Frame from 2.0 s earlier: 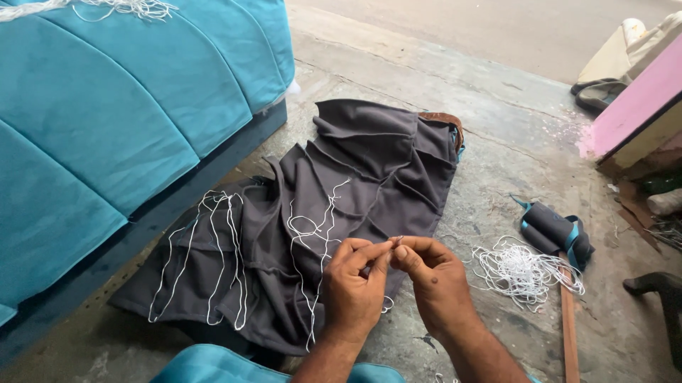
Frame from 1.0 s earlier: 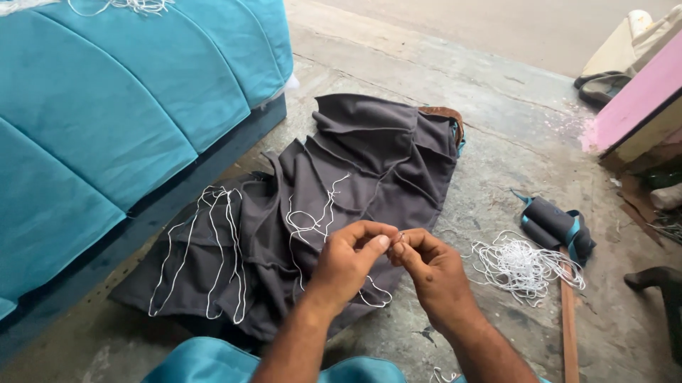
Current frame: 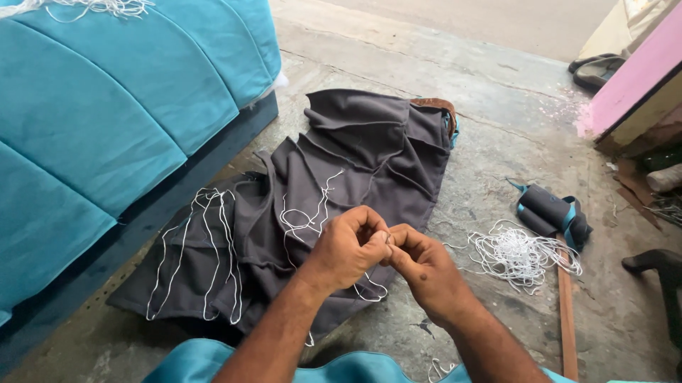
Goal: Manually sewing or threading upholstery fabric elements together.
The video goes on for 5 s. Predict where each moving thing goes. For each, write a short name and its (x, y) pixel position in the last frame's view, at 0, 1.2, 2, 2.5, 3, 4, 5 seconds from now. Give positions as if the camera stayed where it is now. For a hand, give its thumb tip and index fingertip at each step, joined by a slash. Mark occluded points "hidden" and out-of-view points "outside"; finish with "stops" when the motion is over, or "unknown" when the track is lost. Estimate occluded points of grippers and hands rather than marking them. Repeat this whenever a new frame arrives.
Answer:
dark grey upholstery fabric: (314, 216) (314, 216) (314, 216) (314, 216) (323, 219) (313, 200) (313, 207)
long upholstery needle: (410, 234) (438, 223) (476, 211) (473, 176) (500, 191) (387, 230) (390, 235)
length of white thread: (389, 243) (391, 230) (393, 224) (453, 258) (455, 256) (460, 261) (465, 275)
left hand: (386, 235)/(384, 239) (382, 219)/(382, 219) (383, 228)/(381, 228) (387, 304)/(381, 278) (406, 255)/(402, 243) (360, 194)/(360, 188) (368, 205)/(368, 198)
right hand: (385, 248)/(376, 247) (394, 239)/(391, 232) (421, 214)/(404, 210) (452, 221)/(442, 211) (474, 228)/(469, 216) (395, 243)/(383, 230) (389, 229)/(379, 225)

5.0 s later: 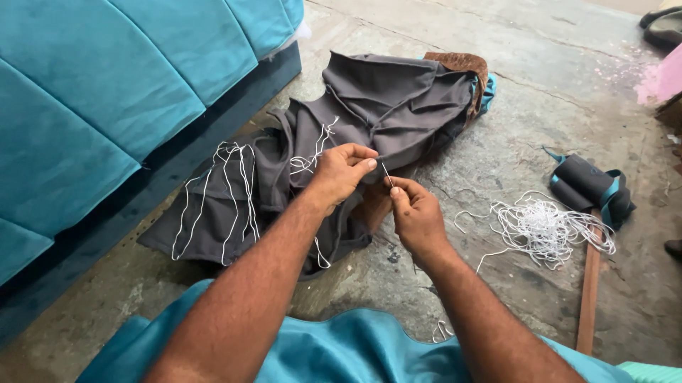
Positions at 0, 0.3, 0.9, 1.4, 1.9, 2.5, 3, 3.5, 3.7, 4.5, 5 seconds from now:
dark grey upholstery fabric: (322, 165) (322, 164) (321, 163) (324, 164) (331, 162) (330, 160) (334, 168) stops
length of white thread: (469, 239) (471, 244) (470, 245) (474, 252) (428, 281) (411, 278) (409, 276) (410, 280) (406, 277) stops
left hand: (374, 163)/(375, 155) (374, 162)/(376, 155) (380, 168)/(379, 158) (381, 170)/(380, 164) (380, 184)/(383, 181) (387, 205)/(388, 200) (388, 234)/(384, 233) (394, 188)/(398, 195) (392, 190)/(395, 201) (395, 190)/(404, 202) (395, 198)/(406, 218)
right hand: (393, 188)/(384, 183) (393, 188)/(383, 183) (391, 190)/(385, 188) (392, 191)/(386, 192) (389, 195)/(383, 196) (405, 183)/(392, 194) (401, 187)/(395, 189) (404, 189)/(398, 194) (405, 189)/(399, 196) (407, 196)/(400, 198) (408, 203)/(402, 204)

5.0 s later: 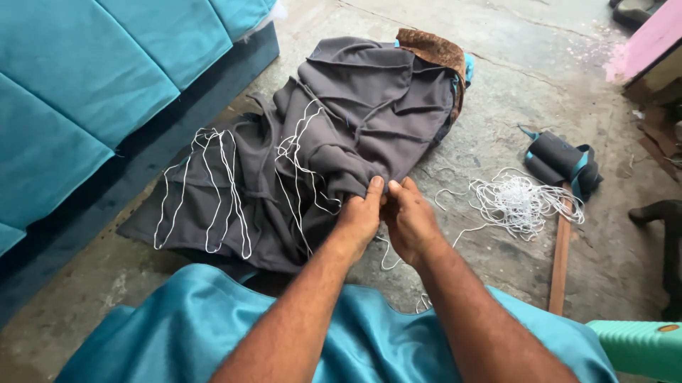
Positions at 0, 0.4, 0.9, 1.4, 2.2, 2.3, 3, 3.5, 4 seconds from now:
dark grey upholstery fabric: (313, 155) (316, 158) (319, 159) (315, 158) (311, 162) (311, 162) (313, 160) (301, 166) (300, 160)
left hand: (378, 180)/(390, 200) (375, 182)/(383, 188) (381, 183)/(388, 191) (378, 182)/(375, 182) (381, 184)/(374, 177) (381, 185)/(372, 180) (377, 189)/(372, 184) (375, 193)/(372, 189) (373, 199)/(362, 195)
right hand: (392, 185)/(386, 186) (391, 186)/(383, 181) (393, 189)/(387, 185) (393, 190)/(383, 181) (393, 192)/(384, 181) (394, 192)/(384, 179) (398, 198)/(387, 197) (379, 215)/(383, 214) (377, 218)/(378, 218)

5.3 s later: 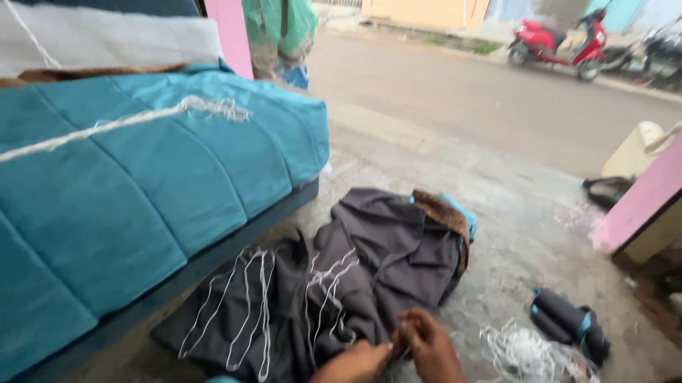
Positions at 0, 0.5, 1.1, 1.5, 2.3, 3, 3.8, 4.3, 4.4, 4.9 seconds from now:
dark grey upholstery fabric: (332, 287) (336, 286) (342, 284) (346, 292) (343, 289) (346, 291) stops
long upholstery needle: hidden hidden (415, 318) (406, 311) (399, 315) (402, 310) (457, 267) (554, 291) hidden hidden
length of white thread: hidden hidden (399, 343) (389, 370) (392, 373) (391, 380) (425, 333) (446, 334) (447, 332) (437, 353)
right hand: (404, 327)/(402, 322) (410, 310)/(412, 312) (413, 313)/(411, 318) (406, 305)/(397, 301) (403, 302)/(396, 302) (411, 287)/(406, 289) (462, 254)/(455, 250) (542, 291)/(536, 289) (544, 313)/(535, 311) (494, 323)/(491, 316)

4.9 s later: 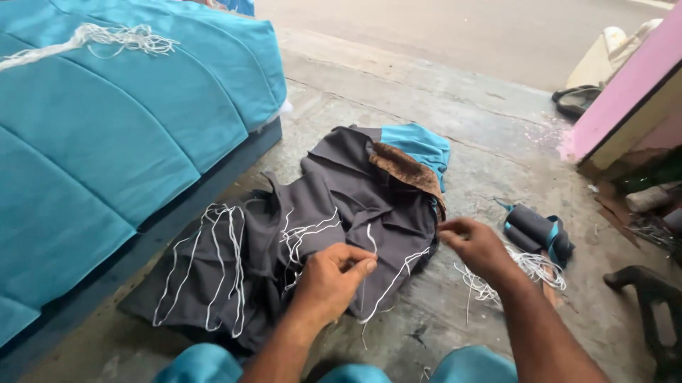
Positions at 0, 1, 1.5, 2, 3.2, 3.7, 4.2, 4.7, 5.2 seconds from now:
dark grey upholstery fabric: (307, 236) (329, 257) (329, 264) (344, 281) (309, 224) stops
length of white thread: (386, 282) (372, 233) (392, 224) (413, 275) (402, 242) (389, 255) (391, 254) (384, 253) (382, 245)
left hand: (371, 262)/(368, 256) (385, 166)/(383, 168) (403, 65)/(394, 81) (422, 177)/(417, 175) (398, 222)/(395, 221) (393, 223)/(391, 224) (392, 236)/(391, 235) (370, 225)/(374, 224) (370, 200)/(370, 196)
right hand: (444, 241)/(442, 234) (403, 227)/(409, 245) (567, 126)/(558, 171) (452, 202)/(437, 213) (419, 250)/(392, 251) (396, 280)/(383, 280) (398, 224)/(389, 231) (386, 221)/(381, 221) (378, 203)/(374, 200)

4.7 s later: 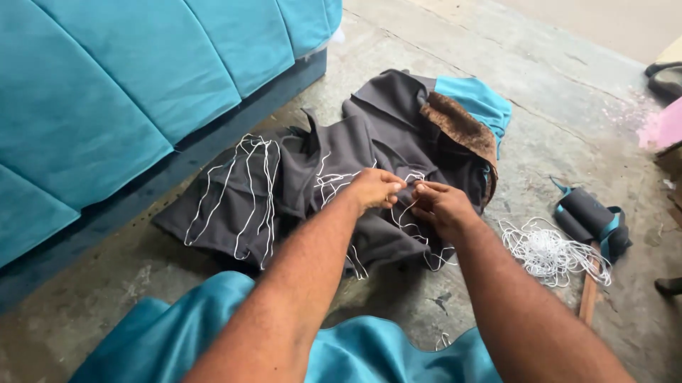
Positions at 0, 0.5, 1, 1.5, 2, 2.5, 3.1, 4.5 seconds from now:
length of white thread: (410, 218) (410, 210) (408, 210) (405, 211) (404, 213) (399, 214) (394, 218) (398, 226)
left hand: (402, 186)/(405, 187) (407, 160)/(408, 156) (399, 160)/(394, 151) (406, 164)/(403, 166) (398, 161)/(396, 158) (395, 168)/(394, 165) (395, 163)/(391, 170) (401, 198)/(401, 191)
right hand: (419, 186)/(414, 184) (416, 164)/(411, 161) (414, 161)/(408, 161) (411, 158)/(406, 161) (407, 163)/(414, 156) (408, 180)/(399, 170) (412, 183)/(404, 183) (399, 197)/(402, 208)

